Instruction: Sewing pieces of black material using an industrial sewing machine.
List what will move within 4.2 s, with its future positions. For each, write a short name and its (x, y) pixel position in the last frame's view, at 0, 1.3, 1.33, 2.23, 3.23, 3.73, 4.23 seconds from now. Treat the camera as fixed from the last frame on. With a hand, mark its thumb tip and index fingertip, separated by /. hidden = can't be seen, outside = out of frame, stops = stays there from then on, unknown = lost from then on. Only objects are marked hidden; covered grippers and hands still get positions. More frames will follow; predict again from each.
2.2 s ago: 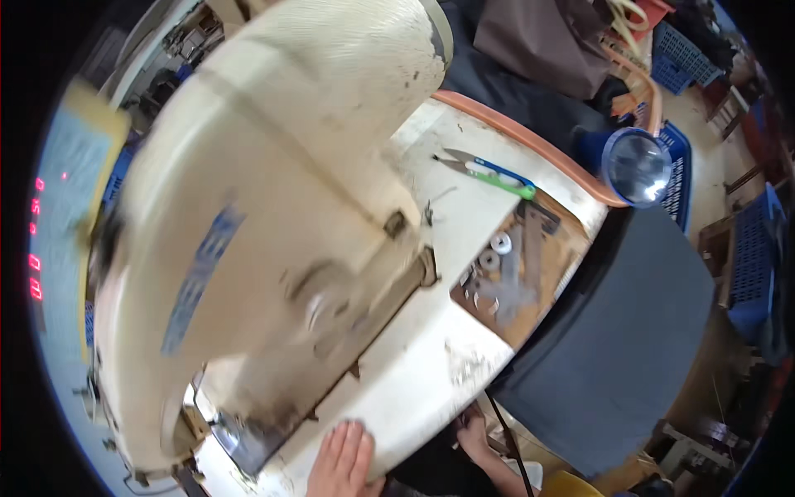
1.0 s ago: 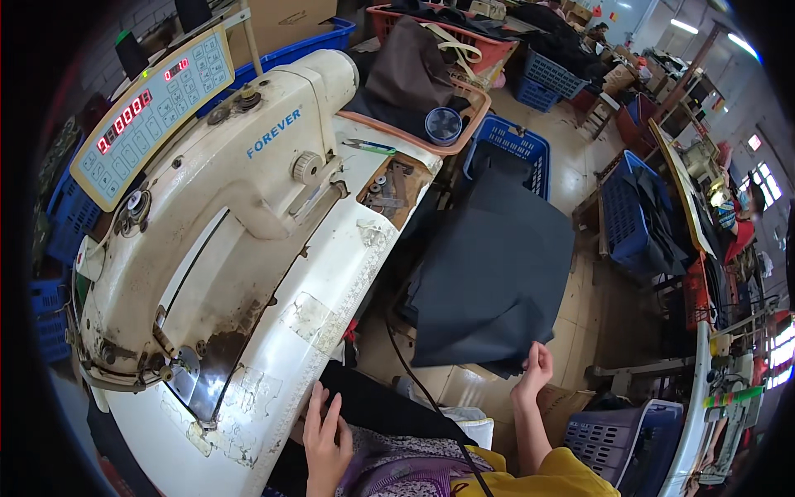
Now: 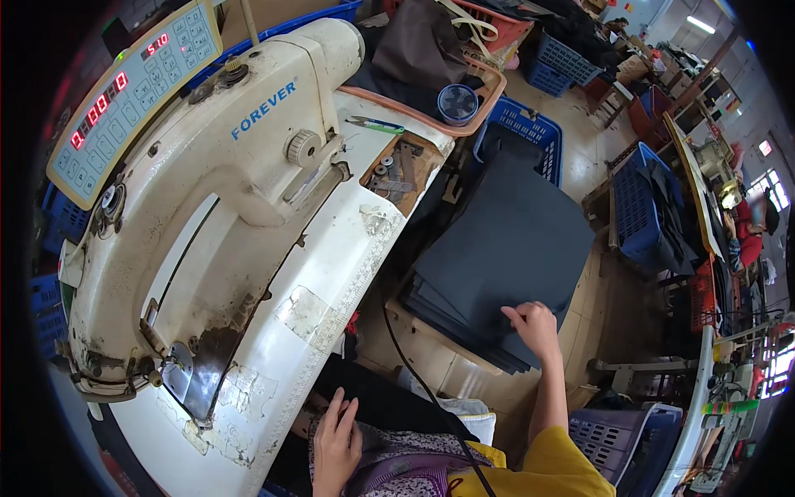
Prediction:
black fabric piece: (512, 255) (505, 247) (507, 245) (524, 233) (603, 248) (348, 351) (275, 386)
left hand: (353, 426)/(356, 402) (360, 438)/(358, 417) (360, 438)/(358, 416) (360, 440)/(358, 420) (370, 431)/(365, 405) (268, 444)/(270, 437) (277, 428)/(234, 404)
right hand: (502, 314)/(510, 315) (465, 277)/(467, 271) (464, 276)/(467, 271) (488, 268)/(484, 266) (572, 277)/(581, 252) (276, 399)/(245, 381) (296, 389)/(260, 358)

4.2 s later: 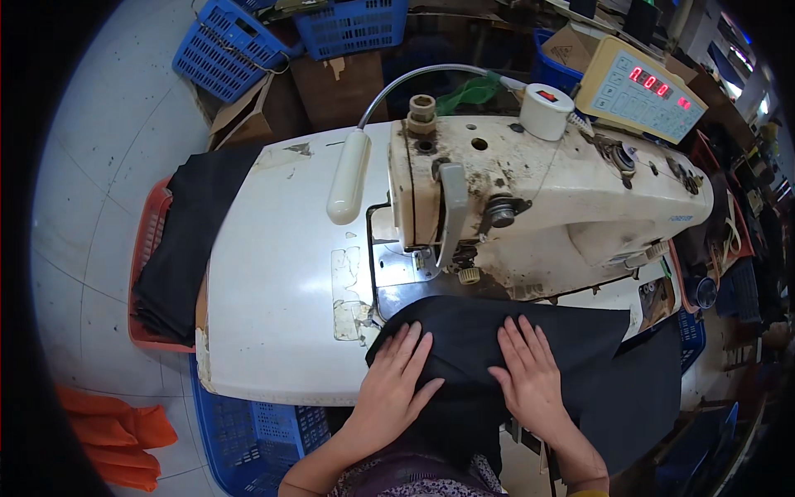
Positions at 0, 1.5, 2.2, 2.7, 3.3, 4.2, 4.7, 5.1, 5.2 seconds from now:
black fabric piece: (497, 360) (518, 318) (519, 319) (521, 318) (525, 319) (527, 320) (526, 318) (511, 321) (510, 321)
left hand: (442, 383)/(431, 336) (375, 317)/(392, 297) (380, 307)/(378, 297) (402, 308)/(397, 302) (410, 297)/(401, 282) (419, 345)/(417, 306) (417, 322)/(418, 286) stops
right hand: (485, 370)/(491, 327) (450, 304)/(425, 288) (455, 323)/(404, 294) (452, 320)/(414, 298) (451, 320)/(426, 302) (453, 326)/(423, 295) (451, 306)/(430, 282) (625, 284)/(639, 257) (625, 284)/(637, 255)

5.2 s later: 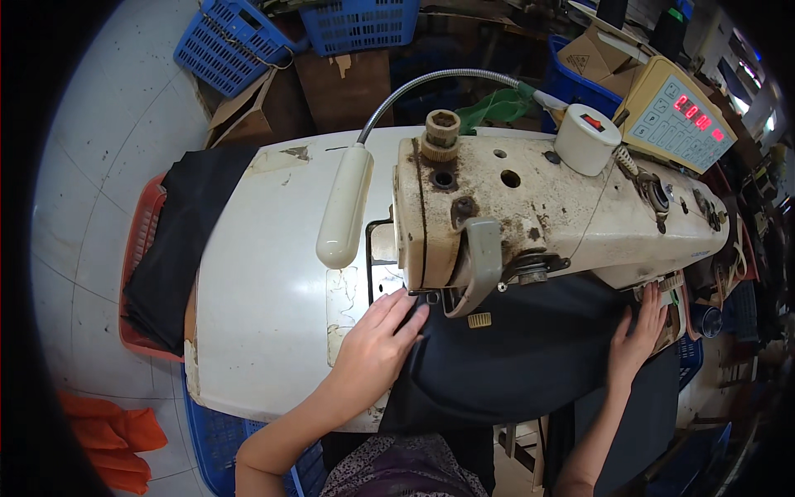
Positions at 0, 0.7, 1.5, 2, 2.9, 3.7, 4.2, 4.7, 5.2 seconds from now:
black fabric piece: (515, 350) (512, 350) (516, 349) (520, 345) (534, 334) (517, 336) stops
left hand: (417, 342)/(424, 312) (418, 338)/(421, 311) (421, 440)/(432, 407) (418, 434)/(430, 397) (418, 360)/(421, 322) (408, 404)/(401, 396) (403, 408)/(407, 384) (403, 408)/(418, 392) (410, 404)/(406, 395)
right hand: (633, 311)/(649, 284) (625, 321)/(635, 292) (447, 450)/(436, 438) (450, 438)/(436, 428) (448, 368)/(436, 356) (442, 401)/(445, 391) (447, 406)/(432, 397) (444, 403)/(427, 397) (441, 400)/(439, 393)

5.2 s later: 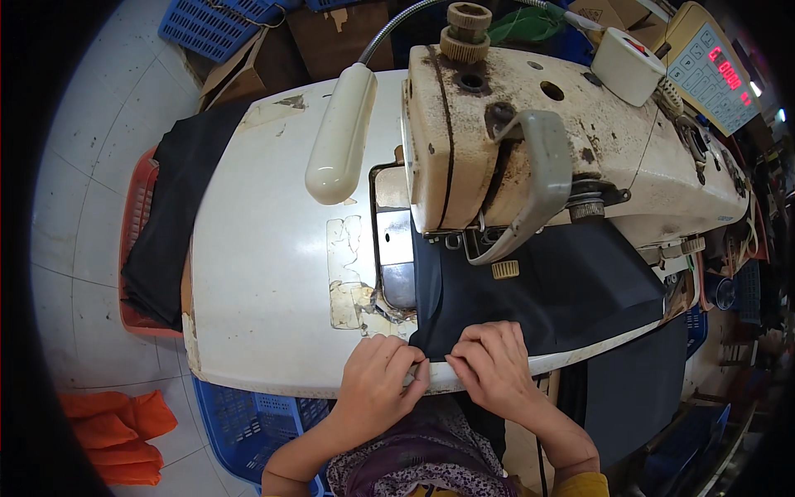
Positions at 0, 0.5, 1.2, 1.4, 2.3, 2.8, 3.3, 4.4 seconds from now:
black fabric piece: (540, 293) (541, 295) (538, 291) (538, 289) (577, 253) (583, 254) (349, 134) hidden
left hand: (421, 367)/(417, 358) (417, 372)/(430, 355) (410, 379)/(428, 360) (393, 368)/(425, 351) (388, 268)/(415, 253) (384, 241)/(402, 220) (304, 159)/(291, 131) (461, 401)/(459, 344)
right hand: (455, 362)/(453, 355) (455, 366)/(434, 364) (464, 364)/(438, 361) (466, 355)/(439, 350) (650, 272)/(663, 248) (645, 272)/(653, 250) (648, 310)/(655, 298) (622, 376)/(630, 369)

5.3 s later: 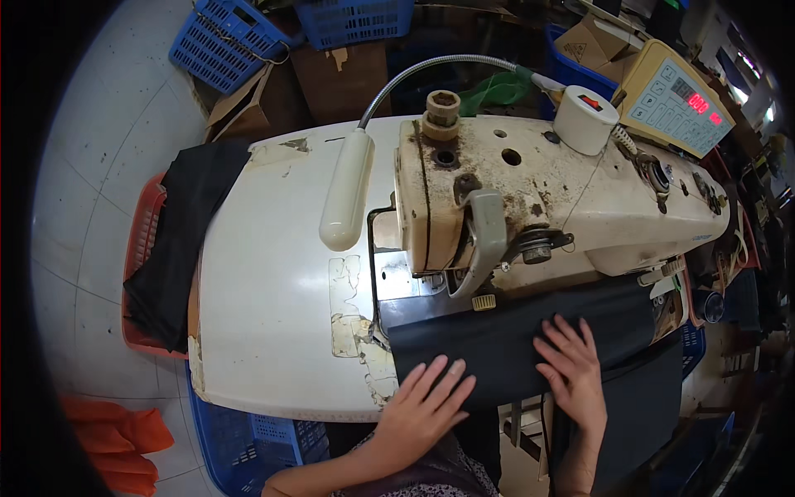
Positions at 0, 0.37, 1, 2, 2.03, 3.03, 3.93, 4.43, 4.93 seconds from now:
black fabric piece: (522, 342) (517, 340) (524, 336) (522, 337) (522, 337) (535, 335) (538, 334) (537, 334) (519, 334)
left hand: (461, 414)/(472, 381) (461, 402)/(467, 366) (402, 319)/(400, 300) (389, 316)/(380, 313) (391, 317)/(382, 314) (410, 315)/(405, 296) (420, 344)/(421, 315) (418, 324)/(424, 295) (417, 320)/(423, 294)
right hand: (536, 369)/(537, 336) (501, 362)/(499, 334) (443, 314)/(434, 291) (459, 342)/(414, 313) (460, 342)/(415, 313) (456, 344)/(437, 316) (459, 335)/(429, 303) (462, 319)/(442, 293) (632, 298)/(652, 269)

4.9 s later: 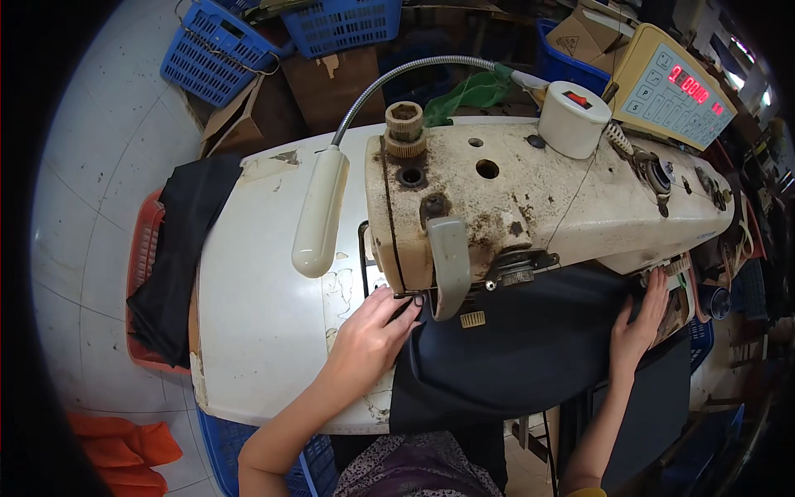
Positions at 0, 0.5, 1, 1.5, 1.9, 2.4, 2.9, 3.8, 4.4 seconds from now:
black fabric piece: (515, 345) (514, 344) (515, 341) (520, 338) (521, 339) (524, 335) (545, 332) (522, 331) (524, 334)
left hand: (413, 330)/(418, 305) (408, 329)/(417, 308) (403, 328)/(407, 310) (425, 437)/(433, 407) (426, 441)/(438, 404) (421, 401)/(429, 363) (418, 359)/(422, 320) (413, 411)/(409, 403) (412, 417)/(422, 399)
right hand: (636, 297)/(656, 267) (629, 308)/(634, 276) (482, 404)/(477, 384) (459, 441)/(445, 433) (460, 437)/(444, 432) (460, 406)/(441, 393) (454, 367)/(436, 353) (445, 405)/(447, 399) (449, 407)/(425, 406)

